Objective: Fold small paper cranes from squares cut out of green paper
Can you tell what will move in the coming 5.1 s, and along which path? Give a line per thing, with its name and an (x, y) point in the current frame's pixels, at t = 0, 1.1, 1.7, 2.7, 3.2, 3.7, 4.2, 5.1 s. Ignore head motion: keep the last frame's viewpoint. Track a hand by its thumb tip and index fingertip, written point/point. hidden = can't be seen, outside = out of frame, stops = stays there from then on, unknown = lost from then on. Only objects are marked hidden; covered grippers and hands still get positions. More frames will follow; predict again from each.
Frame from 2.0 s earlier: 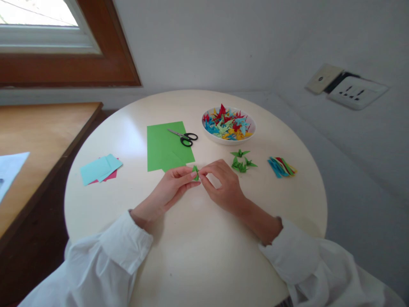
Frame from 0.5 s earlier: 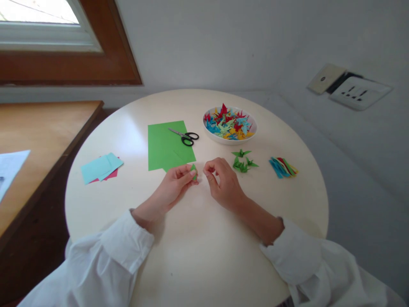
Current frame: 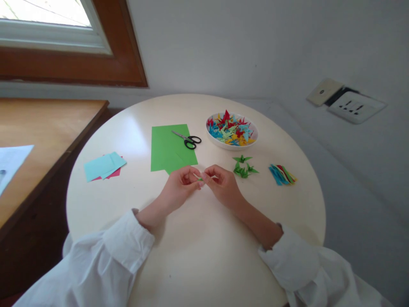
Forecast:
green paper crane: (199, 178) (203, 176) (202, 176) (201, 177) (202, 176) (204, 175) (206, 174) (207, 173)
left hand: (209, 183)/(201, 180) (204, 176)/(197, 186) (204, 176)/(206, 176) (199, 185)/(208, 174) (200, 186)/(204, 185) (203, 182)/(200, 186) (207, 179)/(199, 186) (205, 178)/(199, 186)
right hand: (201, 174)/(204, 180) (208, 168)/(211, 182) (209, 171)/(206, 179) (207, 174)/(207, 184) (208, 172)/(208, 182) (213, 165)/(214, 177) (213, 162)/(216, 177) (214, 162)/(217, 177)

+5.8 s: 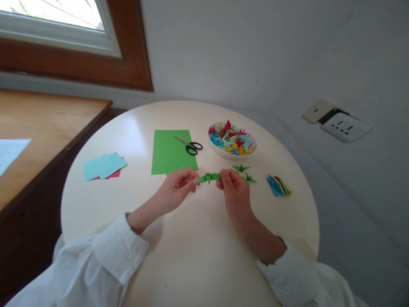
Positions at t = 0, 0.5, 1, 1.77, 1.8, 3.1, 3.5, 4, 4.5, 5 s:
green paper crane: (208, 177) (206, 178) (203, 179) (222, 168) (223, 168) (230, 172) stops
left hand: (204, 179)/(197, 186) (199, 179)/(194, 189) (199, 181)/(193, 188) (201, 184)/(199, 184) (201, 185)/(199, 184) (185, 237)/(199, 201) (185, 239)/(198, 209) (184, 240)/(199, 209) unknown
right hand: (221, 169)/(219, 184) (219, 170)/(217, 186) (210, 178)/(207, 169) (229, 164)/(224, 164) (228, 165)/(224, 165) (210, 241)/(207, 199) (206, 243)/(201, 207) (206, 243)/(201, 207) (211, 272)/(201, 205) (216, 248)/(201, 208)

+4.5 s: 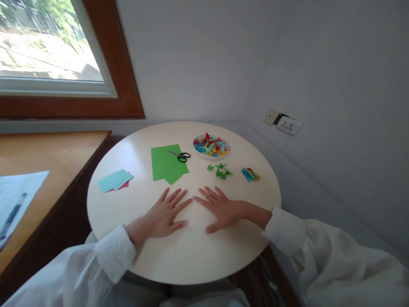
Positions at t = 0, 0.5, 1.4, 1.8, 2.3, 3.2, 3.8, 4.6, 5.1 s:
green paper crane: (210, 168) (210, 168) (205, 164) (202, 141) hidden hidden hidden hidden hidden
green paper crane: (227, 172) (227, 172) (227, 172) (227, 172) (227, 172) (227, 172) (227, 172) (226, 172) (222, 142)
right hand: (207, 238)/(195, 197) (208, 221)/(195, 199) (208, 162)/(206, 165) (205, 138)/(203, 140) (212, 143)/(210, 145) (225, 162)/(223, 162) (219, 132)/(217, 132) (227, 171)/(226, 173) (224, 142)/(223, 145)

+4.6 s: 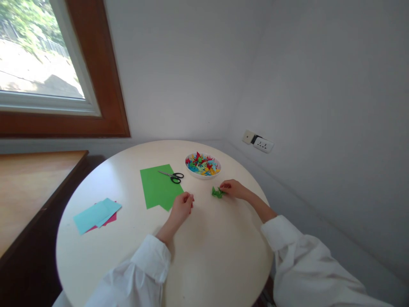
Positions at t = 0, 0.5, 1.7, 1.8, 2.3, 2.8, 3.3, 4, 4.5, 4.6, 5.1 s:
green paper crane: (221, 191) (215, 161) hidden hidden hidden hidden hidden hidden hidden hidden hidden
green paper crane: (219, 195) (219, 195) (219, 195) (219, 195) (216, 172) hidden hidden hidden hidden hidden hidden
green paper crane: (214, 192) (214, 192) (214, 192) (214, 192) (214, 192) (214, 192) (214, 192) (213, 191) (210, 160) hidden hidden
left hand: (194, 195)/(193, 202) (194, 196)/(193, 203) (194, 196)/(193, 203) (194, 196)/(193, 203) (194, 197)/(194, 204) (193, 197)/(194, 204) (194, 198)/(194, 204) (194, 199)/(193, 207) (193, 199)/(193, 207) (193, 199)/(193, 207) (172, 196)/(170, 195)
right hand: (221, 189)/(220, 191) (216, 161)/(215, 164) (221, 195)/(220, 192) (221, 197)/(221, 195) (219, 173)/(219, 174) (213, 152)/(212, 153) (216, 200)/(215, 194) (217, 194)/(215, 195) (212, 159)/(212, 159) (213, 157)/(212, 158) (196, 178)/(193, 179)

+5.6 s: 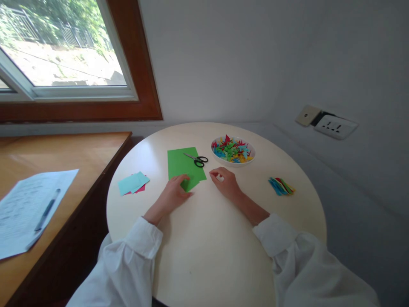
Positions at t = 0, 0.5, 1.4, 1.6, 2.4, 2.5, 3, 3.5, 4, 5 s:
small green paper square: (189, 183) (190, 183) (193, 181) (195, 180) (203, 186) (203, 185) (199, 184) (197, 183) (198, 187) (203, 194)
left hand: (191, 192)/(190, 179) (189, 190)/(188, 181) (188, 180)/(188, 183) (189, 180)/(188, 185) (186, 175)/(184, 184) (188, 175)/(189, 186) (194, 181)/(190, 186) (193, 180)/(188, 180) (195, 182)/(192, 182) (189, 203)/(196, 200)
right hand: (212, 175)/(208, 176) (211, 177)/(207, 177) (203, 183)/(202, 172) (204, 182)/(203, 182) (205, 179)/(207, 183) (206, 178)/(208, 181) (205, 180)/(208, 185) (211, 181)/(208, 175) (203, 199)/(199, 198) (208, 201)/(205, 202)

